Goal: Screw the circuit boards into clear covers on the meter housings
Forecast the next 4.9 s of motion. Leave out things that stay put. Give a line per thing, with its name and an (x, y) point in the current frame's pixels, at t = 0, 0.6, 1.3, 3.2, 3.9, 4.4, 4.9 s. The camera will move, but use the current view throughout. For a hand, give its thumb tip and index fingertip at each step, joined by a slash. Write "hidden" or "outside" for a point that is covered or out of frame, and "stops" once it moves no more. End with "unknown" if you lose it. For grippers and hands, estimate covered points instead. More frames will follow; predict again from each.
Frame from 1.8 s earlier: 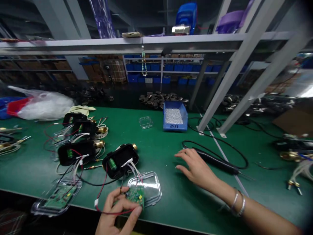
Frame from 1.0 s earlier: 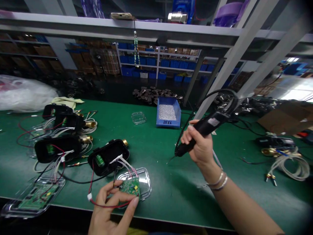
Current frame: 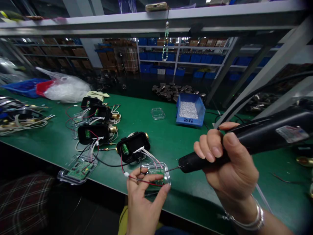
black electric screwdriver: (249, 140) (227, 142) (223, 145) hidden hidden (183, 135) (187, 132)
left hand: (164, 184)/(158, 178) (161, 184)/(158, 183) (164, 186)/(164, 186) (160, 176)/(162, 175) (160, 175)/(162, 175) (159, 177)/(159, 175) (152, 191)/(156, 185)
right hand: (224, 134)/(224, 129) (208, 144)/(206, 136) (242, 136)/(238, 129) unknown

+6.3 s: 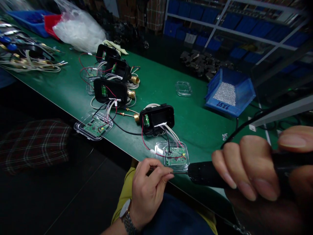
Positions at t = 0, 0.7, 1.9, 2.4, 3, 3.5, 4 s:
black electric screwdriver: (254, 171) (244, 155) (230, 151) (258, 138) (276, 130) (246, 141) (241, 143)
green circuit board: (176, 155) (175, 158) (172, 158) (174, 158) (176, 160) (163, 139) (150, 164)
clear plastic cover: (172, 157) (172, 157) (172, 157) (172, 157) (170, 161) (159, 144) (149, 165)
left hand: (167, 172)/(172, 172) (166, 151)/(177, 151) (164, 150)/(170, 150) (164, 155)/(170, 144) (156, 172)/(160, 174) (139, 138)/(139, 142) (132, 165)/(137, 168)

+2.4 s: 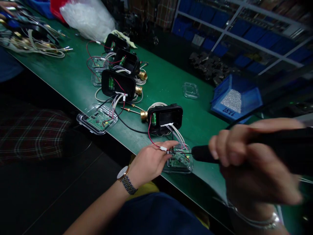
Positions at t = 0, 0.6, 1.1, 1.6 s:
black electric screwdriver: (265, 148) (279, 141) (247, 149) (242, 150)
green circuit board: (179, 159) (181, 162) (173, 140) (157, 164)
clear plastic cover: (177, 160) (176, 162) (168, 145) (154, 165)
left hand: (170, 156)/(177, 145) (161, 172)/(165, 174) (151, 136)/(148, 140) (139, 164)/(145, 167)

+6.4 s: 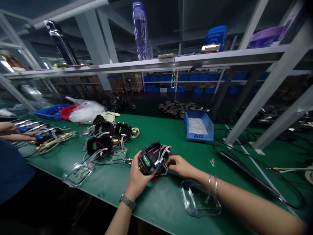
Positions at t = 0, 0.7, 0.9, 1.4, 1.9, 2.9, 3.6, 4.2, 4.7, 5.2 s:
green circuit board: hidden (164, 133) (165, 134) (164, 136) (155, 141) (159, 195) (177, 203) (173, 208) (174, 206) (174, 204)
right hand: (163, 162)/(166, 163) (175, 144)/(172, 139) (176, 147)/(173, 142) (180, 160)/(171, 145) (168, 156)/(162, 148) (167, 182)/(165, 186) (184, 190)/(178, 190) (185, 197)/(177, 196) unknown

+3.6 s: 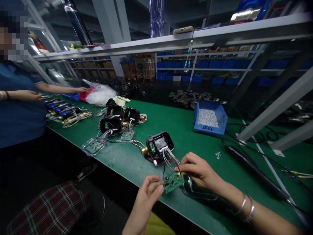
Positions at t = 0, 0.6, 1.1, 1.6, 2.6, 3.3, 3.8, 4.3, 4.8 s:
black electric screwdriver: (254, 170) (254, 170) (254, 170) (254, 170) (258, 158) (288, 134) (279, 137) (254, 136) (246, 136)
green circuit board: (174, 181) (170, 185) (171, 183) (171, 182) hidden (179, 176) (182, 174) (179, 174) (177, 176)
clear plastic cover: (200, 189) hidden hidden (199, 184) (184, 186) stops
left hand: (161, 184)/(158, 180) (172, 188)/(170, 178) unknown
right hand: (182, 172)/(176, 171) (182, 179)/(175, 176) unknown

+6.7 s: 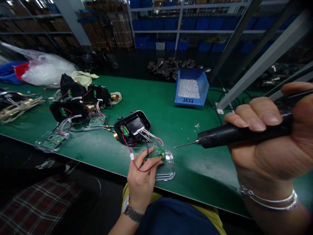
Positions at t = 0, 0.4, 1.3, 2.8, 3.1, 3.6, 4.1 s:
black electric screwdriver: (257, 127) (258, 131) (241, 135) (219, 140) (211, 141) (200, 152) (219, 121)
green circuit board: (156, 155) (161, 165) (164, 163) (166, 163) (165, 163) (164, 164) (162, 163)
left hand: (158, 160)/(161, 160) (157, 170)/(161, 170) (159, 168)/(163, 169) (163, 167)/(166, 169) (163, 166)/(165, 168) (163, 165)/(165, 170) (161, 166)/(164, 165)
right hand: outside/(300, 92) (304, 99)/(294, 95) (249, 128)/(263, 115) (193, 148)/(199, 131) (188, 150)/(193, 133) (173, 156)/(184, 144) (214, 110)/(222, 102)

